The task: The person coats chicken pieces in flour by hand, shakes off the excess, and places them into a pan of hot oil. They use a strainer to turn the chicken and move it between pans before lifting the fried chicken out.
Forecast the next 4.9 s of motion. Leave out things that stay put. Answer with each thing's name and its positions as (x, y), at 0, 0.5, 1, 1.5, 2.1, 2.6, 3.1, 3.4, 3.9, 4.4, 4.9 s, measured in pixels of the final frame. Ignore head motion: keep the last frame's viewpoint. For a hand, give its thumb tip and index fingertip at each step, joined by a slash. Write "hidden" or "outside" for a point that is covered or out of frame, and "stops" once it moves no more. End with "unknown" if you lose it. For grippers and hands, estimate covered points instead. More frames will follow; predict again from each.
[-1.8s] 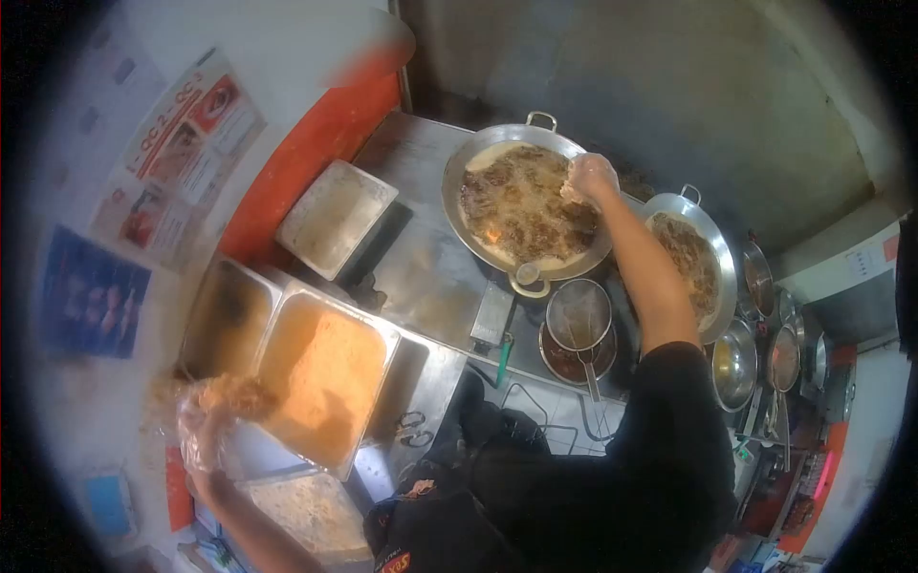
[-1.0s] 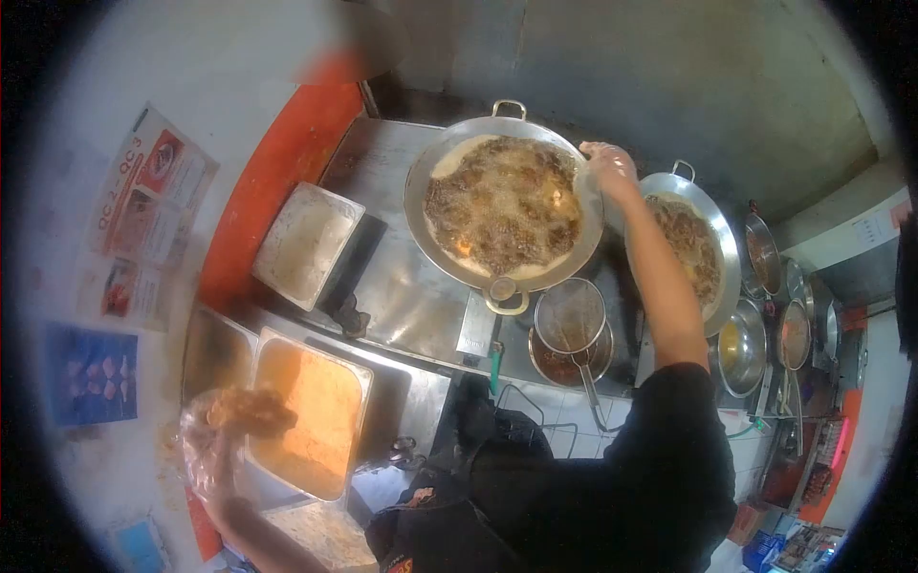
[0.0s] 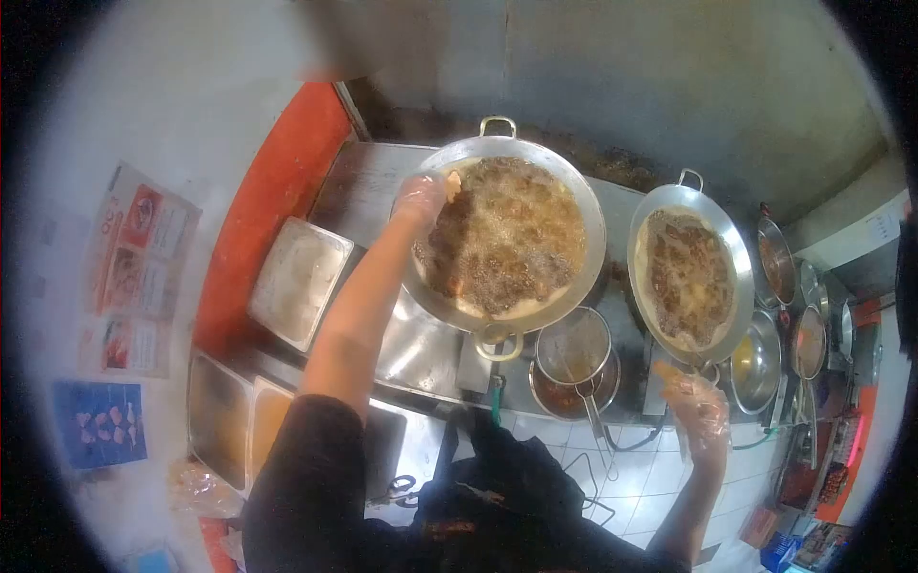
shallow floury metal tray: outside outside outside outside outside outside outside (331, 564) outside (223, 467) (221, 419)
left hand: (435, 190)/(435, 184) (282, 392)/(267, 359) (276, 484)/(274, 476) (256, 482)/(258, 474) (265, 521)/(277, 491) (310, 539)/(289, 520) (334, 564)/(328, 551) outside outside (255, 502)/(256, 500) (237, 423)/(244, 414)
right hand: (676, 398)/(672, 387) (437, 458)/(417, 421) (279, 503)/(285, 493) (286, 497)/(275, 471) (285, 475)/(280, 468) (268, 448)/(265, 442) (328, 492)/(326, 480) (347, 487)/(343, 475) (335, 542)/(330, 535) (391, 512)/(384, 501) (525, 494)/(522, 481)

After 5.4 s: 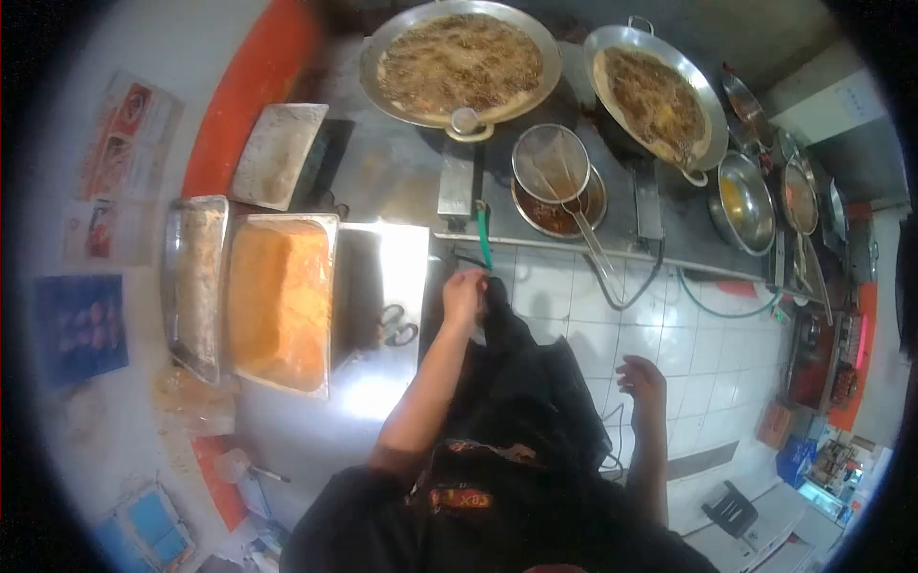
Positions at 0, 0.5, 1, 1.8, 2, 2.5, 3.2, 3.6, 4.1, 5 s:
long-handled mesh strainer: (551, 163) (551, 163) (551, 163) (551, 163) (551, 163) (551, 163) (551, 163) (551, 163) (559, 159) (678, 113)
left hand: (472, 269)/(476, 271) (447, 227)/(456, 233) (449, 224)/(455, 229) (452, 225)/(454, 228) (447, 225)/(449, 228) (447, 225)/(448, 228) (448, 226)/(449, 229) (458, 247)/(461, 250) (474, 383)/(471, 383) (484, 352)/(485, 355)
right hand: (632, 367)/(627, 357) (655, 362)/(649, 357) (641, 366)/(638, 361) (645, 364)/(642, 360) (647, 362)/(644, 357) (647, 360)/(644, 355) (646, 355)/(641, 352) (627, 282)/(609, 282) (627, 285)/(616, 274) (730, 169)/(727, 165)

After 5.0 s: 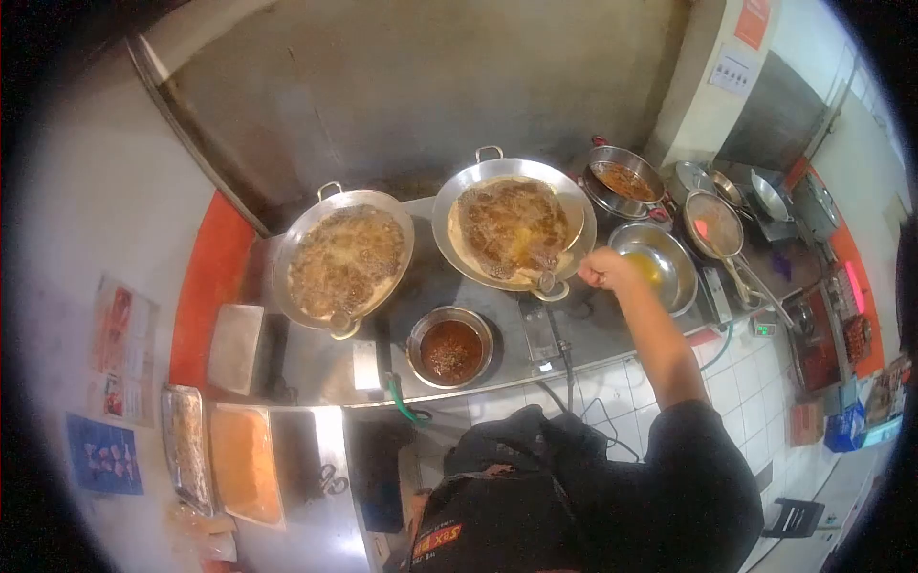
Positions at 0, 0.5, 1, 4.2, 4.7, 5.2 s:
long-handled mesh strainer: (536, 229) (498, 240) (545, 216) (567, 202) (555, 213) (541, 225)
left hand: (430, 490)/(433, 492) (429, 486)/(433, 487) (426, 482)/(428, 484) (438, 506)/(434, 505) (457, 494)/(458, 493) (454, 504)/(457, 505)
right hand: (583, 267)/(579, 265) (561, 264)/(557, 261) (599, 251)/(596, 248) (623, 263)/(616, 254) (593, 250)/(592, 253) (587, 262)/(586, 264)

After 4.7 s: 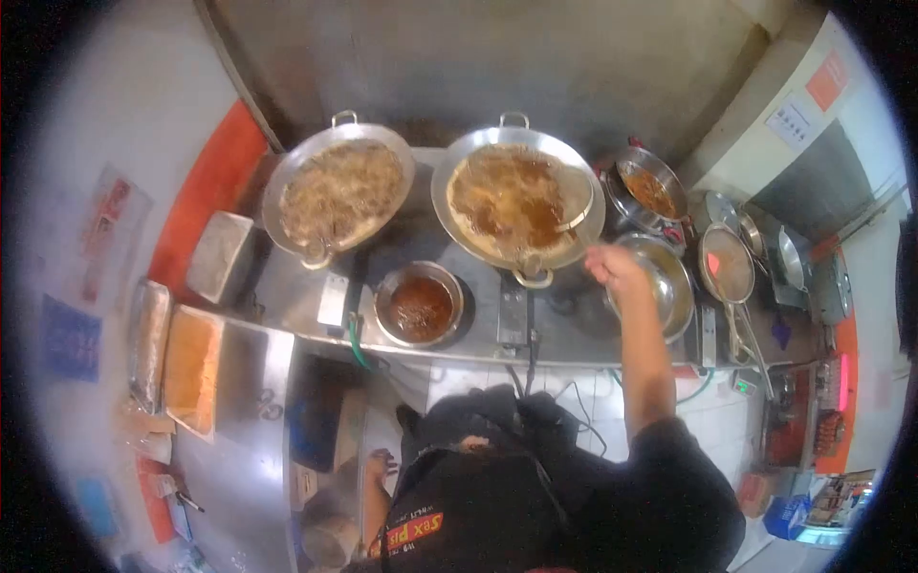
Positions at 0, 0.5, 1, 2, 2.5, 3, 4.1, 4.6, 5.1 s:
long-handled mesh strainer: (565, 199) (554, 208) (529, 198) (578, 176) (579, 170) (526, 151) (326, 190) (328, 182) (343, 163)
left hand: (388, 452)/(390, 451) (383, 462)/(387, 463) (395, 452)/(395, 449) (404, 459)/(401, 452) (400, 452)/(400, 452) (402, 470)/(400, 465) (366, 472)/(365, 472) (358, 471)/(357, 472) (356, 461)/(357, 461)
right hand: (589, 247)/(587, 250) (579, 258)/(577, 259) (561, 254)/(557, 249) (617, 243)/(617, 250) (614, 261)/(608, 248) (563, 237)/(558, 223) (360, 222)/(359, 221) (370, 211)/(372, 206) (388, 183)/(386, 187)

